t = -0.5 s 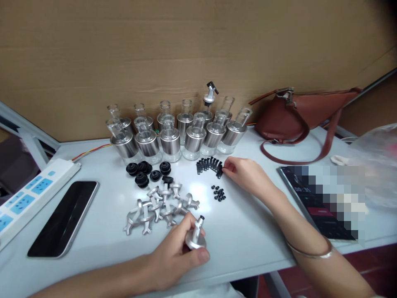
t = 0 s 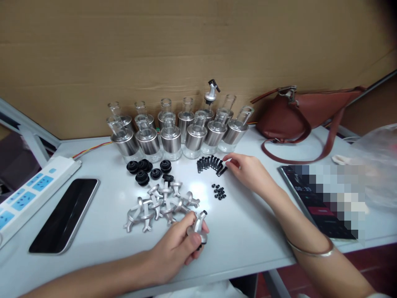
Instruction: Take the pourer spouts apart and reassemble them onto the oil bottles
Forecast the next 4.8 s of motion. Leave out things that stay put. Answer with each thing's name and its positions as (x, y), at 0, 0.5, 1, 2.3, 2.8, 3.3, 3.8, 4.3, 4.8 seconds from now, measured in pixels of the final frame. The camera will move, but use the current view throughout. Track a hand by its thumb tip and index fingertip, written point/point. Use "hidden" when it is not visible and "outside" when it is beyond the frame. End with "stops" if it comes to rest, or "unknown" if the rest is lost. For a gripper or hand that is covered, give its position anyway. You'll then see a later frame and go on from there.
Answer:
silver pourer spout body: (197, 229) (198, 229) (198, 230) (196, 220) (197, 218) (200, 225) stops
small black spout cap: (204, 213) (204, 213) (206, 214) (201, 205) (203, 204) (215, 176) (215, 185) (214, 188) (216, 191)
black ribbed rubber stopper: (199, 246) hidden hidden (196, 235) (198, 231) (196, 239) (198, 240) stops
left hand: (200, 228)/(204, 235) (206, 234)/(206, 234) (208, 236)/(207, 236) (193, 215)/(203, 227) (196, 215)/(202, 224) (195, 217)/(199, 233) (196, 219)/(199, 233) (197, 220)/(200, 233) (199, 221)/(200, 232)
right hand: (227, 163)/(223, 163) (223, 166)/(222, 167) (225, 161)/(223, 163) (200, 206)/(201, 215) (201, 200)/(208, 213) (216, 174)/(213, 178) (223, 182)/(215, 187) (230, 185)/(211, 192) (231, 197)/(213, 189)

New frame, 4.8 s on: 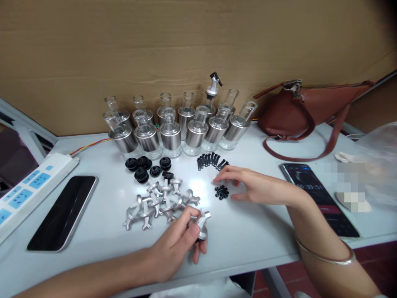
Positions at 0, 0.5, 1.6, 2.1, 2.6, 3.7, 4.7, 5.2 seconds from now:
silver pourer spout body: (202, 225) (202, 225) (203, 225) (203, 225) (203, 224) (209, 219) (206, 187) (209, 185)
black ribbed rubber stopper: (199, 240) (200, 241) hidden hidden hidden (197, 218) (153, 164) (154, 171)
left hand: (199, 220)/(200, 231) (200, 220)/(201, 231) (199, 221)/(200, 231) (200, 221)/(201, 231) (203, 224)/(201, 227) (195, 213)/(187, 228) (149, 165)/(155, 163) (152, 168)/(149, 170)
right hand: (232, 195)/(213, 186) (225, 199)/(216, 201) (232, 196)/(218, 189) (228, 199)/(217, 194) (214, 206)/(216, 193) (215, 223)/(201, 216) (215, 183)/(210, 197) (215, 182)/(209, 196)

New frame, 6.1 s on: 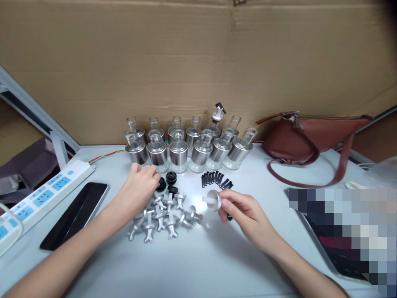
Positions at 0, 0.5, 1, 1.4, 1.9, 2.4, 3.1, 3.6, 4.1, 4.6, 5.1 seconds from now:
silver pourer spout body: (213, 200) (214, 200) (215, 200) (214, 199) (214, 198) (211, 201) (187, 208) hidden hidden hidden hidden
black ribbed rubber stopper: (173, 190) (173, 190) (171, 187) (143, 164) (147, 171) (149, 171) stops
pile of silver spout bodies: (164, 217) (164, 217) (164, 217) (164, 217) (164, 217) (164, 217) (164, 217) (168, 216) (167, 221) (169, 224) (156, 225)
left hand: (157, 178)/(155, 186) (158, 182)/(157, 183) (163, 189)/(171, 191) (148, 168)/(139, 164) (145, 167)/(149, 171) (147, 169)/(149, 173) (147, 172)/(156, 171) (139, 248)/(156, 197) (147, 243)/(161, 206) (147, 237)/(156, 208) unknown
right hand: (218, 198)/(213, 211) (219, 197)/(215, 211) (220, 198)/(216, 212) (220, 196)/(217, 211) (219, 195)/(216, 210) (216, 198)/(212, 210) (188, 210)/(183, 207) (175, 249)/(181, 184) (170, 248)/(170, 197) (180, 237)/(180, 180) (212, 119)/(214, 101)

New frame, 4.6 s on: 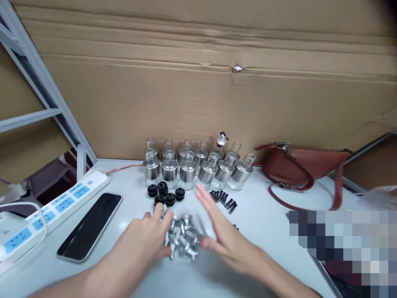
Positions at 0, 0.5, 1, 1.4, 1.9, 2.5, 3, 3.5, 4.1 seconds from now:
silver pourer spout with black stopper: (221, 141) (223, 140) (262, 95) (260, 195) (220, 219) (229, 202) (250, 238) (240, 170) (234, 132)
glass oil bottle with steel sleeve: (216, 156) (217, 155) (237, 122) (242, 245) (217, 277) (217, 274) (218, 271) (219, 197) (219, 148)
black spout lever: (225, 136) (225, 134) (274, 81) (272, 176) (223, 202) (239, 223) (254, 243) hidden hidden
pile of silver spout bodies: (181, 236) (169, 233) stops
right hand: (195, 244)/(194, 192) (218, 143)/(220, 129) (247, 97)/(276, 67) (264, 200)/(249, 191) (226, 222)/(209, 219) (236, 197)/(216, 203) (224, 249)/(223, 226) unknown

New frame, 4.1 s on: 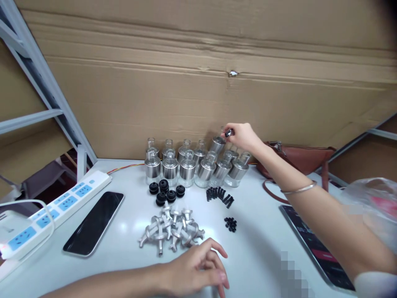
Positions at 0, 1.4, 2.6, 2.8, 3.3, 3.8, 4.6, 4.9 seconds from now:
silver pourer spout with black stopper: (230, 132) hidden (210, 243) (210, 252) (212, 267) (216, 272) stops
glass oil bottle with steel sleeve: (217, 147) (218, 156) stops
black spout lever: hidden hidden (214, 232) (213, 237) (215, 239) (213, 224) (230, 189) (230, 190)
left hand: (232, 279)/(226, 262) (233, 271)/(226, 262) (225, 256)/(216, 258) (230, 270)/(217, 272) (224, 290)/(217, 294) (232, 296)/(222, 284) stops

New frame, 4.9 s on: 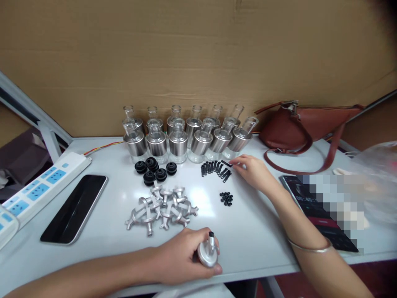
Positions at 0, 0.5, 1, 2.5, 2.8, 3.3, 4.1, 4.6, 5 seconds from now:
black spout lever: (227, 164) (223, 171) hidden (224, 171) stops
small black spout cap: (212, 234) (211, 233) (205, 222) (207, 202) (214, 179) (222, 187) (222, 193) stops
left hand: (220, 274)/(212, 259) (220, 273)/(213, 261) (225, 271)/(211, 257) (230, 275)/(214, 264) (227, 276)/(218, 262) (226, 276)/(219, 259) (225, 272)/(221, 256) stops
right hand: (236, 164)/(229, 165) (225, 171)/(220, 174) (221, 181)/(218, 183) (208, 199)/(212, 209) (217, 179)/(209, 181) (225, 186)/(220, 190) (229, 184)/(221, 193) (232, 180)/(223, 186) (230, 184)/(225, 187)

